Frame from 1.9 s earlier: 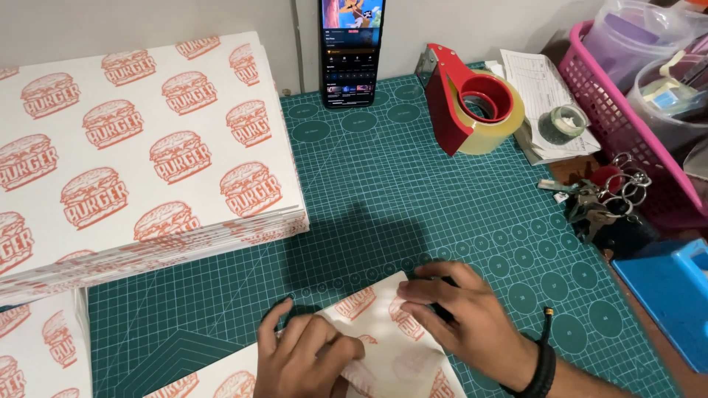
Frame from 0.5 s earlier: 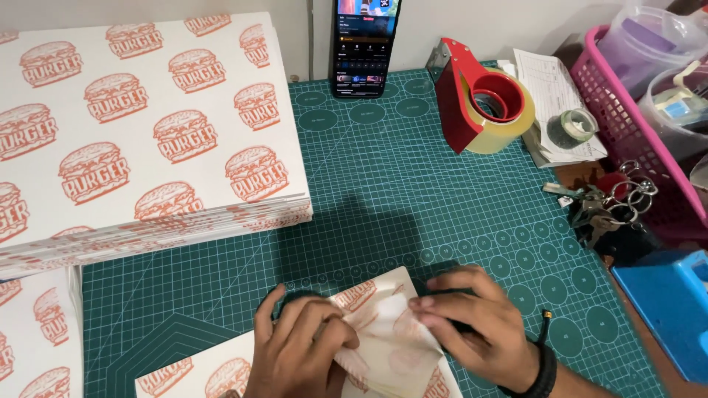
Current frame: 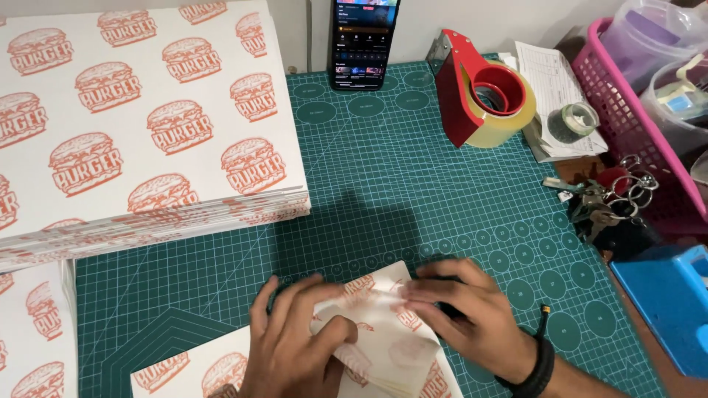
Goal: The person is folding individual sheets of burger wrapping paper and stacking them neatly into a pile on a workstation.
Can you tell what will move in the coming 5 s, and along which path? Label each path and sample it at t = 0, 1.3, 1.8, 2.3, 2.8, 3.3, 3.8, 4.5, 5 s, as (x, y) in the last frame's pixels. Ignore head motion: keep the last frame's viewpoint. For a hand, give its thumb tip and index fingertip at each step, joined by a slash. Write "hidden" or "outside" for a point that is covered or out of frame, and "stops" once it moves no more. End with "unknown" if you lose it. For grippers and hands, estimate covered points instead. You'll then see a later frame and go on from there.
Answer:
right hand: (414, 307)/(411, 291) (410, 302)/(408, 278) (421, 299)/(420, 281) (426, 309)/(423, 295) (426, 312)/(424, 297) (421, 315)/(419, 303) (420, 314)/(414, 299) (416, 299)/(411, 273) (411, 303)/(409, 274)

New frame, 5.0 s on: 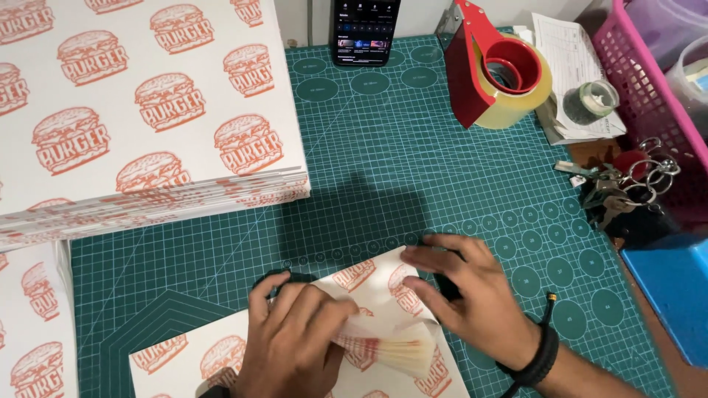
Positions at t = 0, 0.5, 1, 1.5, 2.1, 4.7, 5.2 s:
left hand: (334, 325)/(346, 319) (330, 328)/(342, 325) (333, 320)/(341, 317) (347, 317)/(340, 325) (326, 323)/(339, 324) outside outside
right hand: (412, 287)/(410, 258) (410, 287)/(411, 260) (420, 284)/(416, 260) (425, 294)/(420, 273) (418, 283)/(412, 254) unknown

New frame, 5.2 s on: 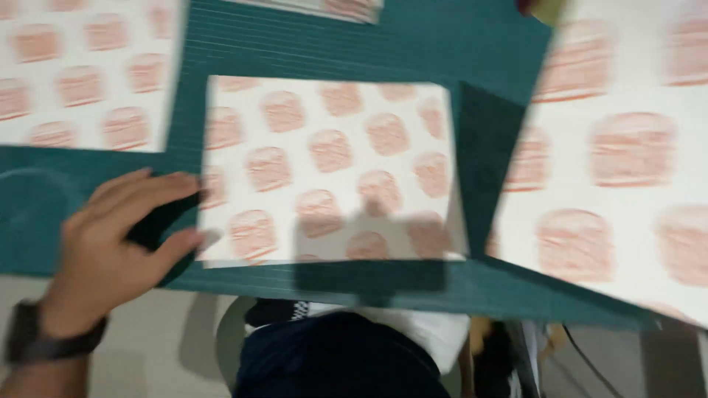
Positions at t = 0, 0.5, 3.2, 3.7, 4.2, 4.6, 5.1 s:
bundle of burger-print wrapping sheets: hidden outside outside outside outside outside (603, 10)
left hand: (200, 229)/(193, 190) outside unknown

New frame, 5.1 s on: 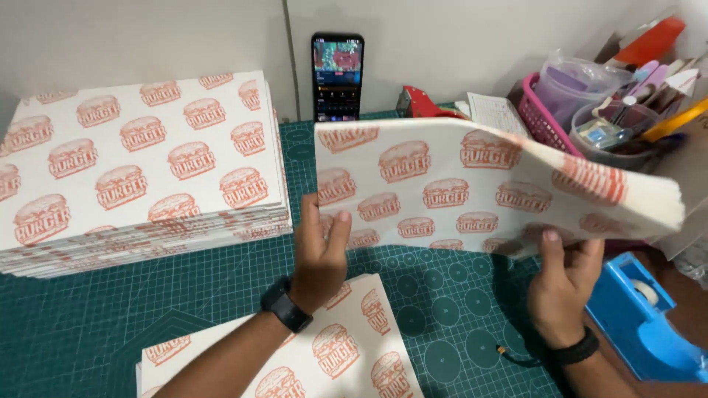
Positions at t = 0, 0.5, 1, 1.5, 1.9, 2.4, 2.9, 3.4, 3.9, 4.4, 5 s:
bundle of burger-print wrapping sheets: (470, 190) (477, 201) (480, 204) (488, 202) (537, 220) (479, 157) (158, 127) (117, 139) (123, 149) (132, 152) (107, 158)
left hand: (346, 215)/(342, 190) (348, 229)/(345, 211) (348, 225)/(345, 210) (349, 225)/(348, 213) (382, 261)/(384, 240) (313, 186)/(308, 181) outside/(20, 105) (6, 154)/outside outside outside (25, 254)/outside
right hand: (552, 235)/(571, 215) (547, 245)/(579, 219) (549, 242)/(585, 214) (540, 238)/(556, 234) (566, 227)/(587, 222) (578, 207)/(590, 188) (297, 133)/(294, 108) (213, 131)/(218, 121) (218, 137)/(226, 132) stops

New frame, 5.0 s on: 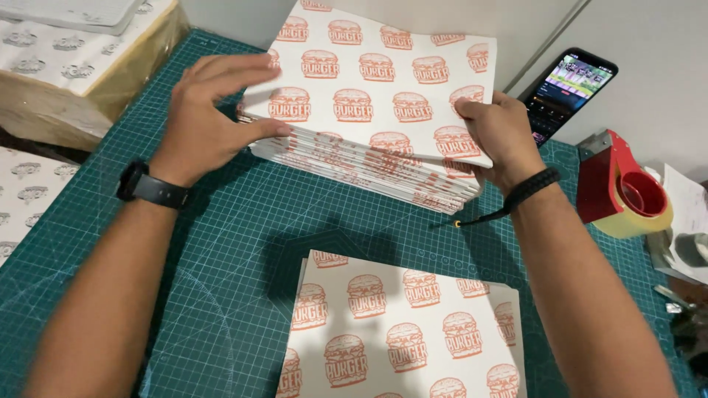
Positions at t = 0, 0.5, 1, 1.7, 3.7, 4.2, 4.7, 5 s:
bundle of burger-print wrapping sheets: (374, 83) (374, 82) (371, 78) (373, 81) hidden (343, 82) stops
left hand: (287, 131)/(275, 76) (298, 129)/(295, 120) stops
right hand: (458, 103)/(458, 101) (456, 106)/(451, 104) (457, 97)/(451, 106) (416, 160)/(426, 160) unknown

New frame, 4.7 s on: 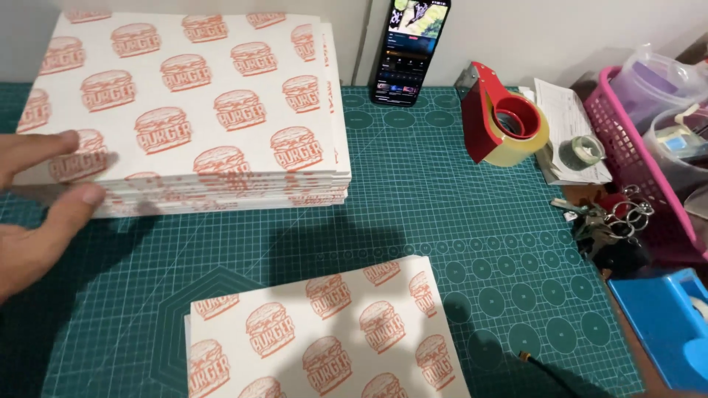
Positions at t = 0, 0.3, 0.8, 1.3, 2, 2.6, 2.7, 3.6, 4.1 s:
pile of burger-print wrapping sheets: (323, 341) (323, 341) (323, 341) (333, 339) (333, 329) (347, 318) (345, 323) (343, 324) (338, 330)
left hand: (88, 189)/(68, 139) (253, 356)/(247, 319) (394, 293)/(400, 271) (385, 285)/(382, 266) (374, 283)/(382, 299) (396, 298)/(384, 297) (368, 283)/(387, 283) (371, 285)/(382, 296) (369, 288)/(379, 293)
right hand: (642, 367)/(633, 369) (578, 309)/(568, 312) (434, 299)/(438, 269) (434, 307)/(436, 288) (452, 283)/(464, 256) (449, 284)/(453, 265) (435, 285)/(436, 260) (453, 281)/(451, 266) (444, 280)/(450, 254)

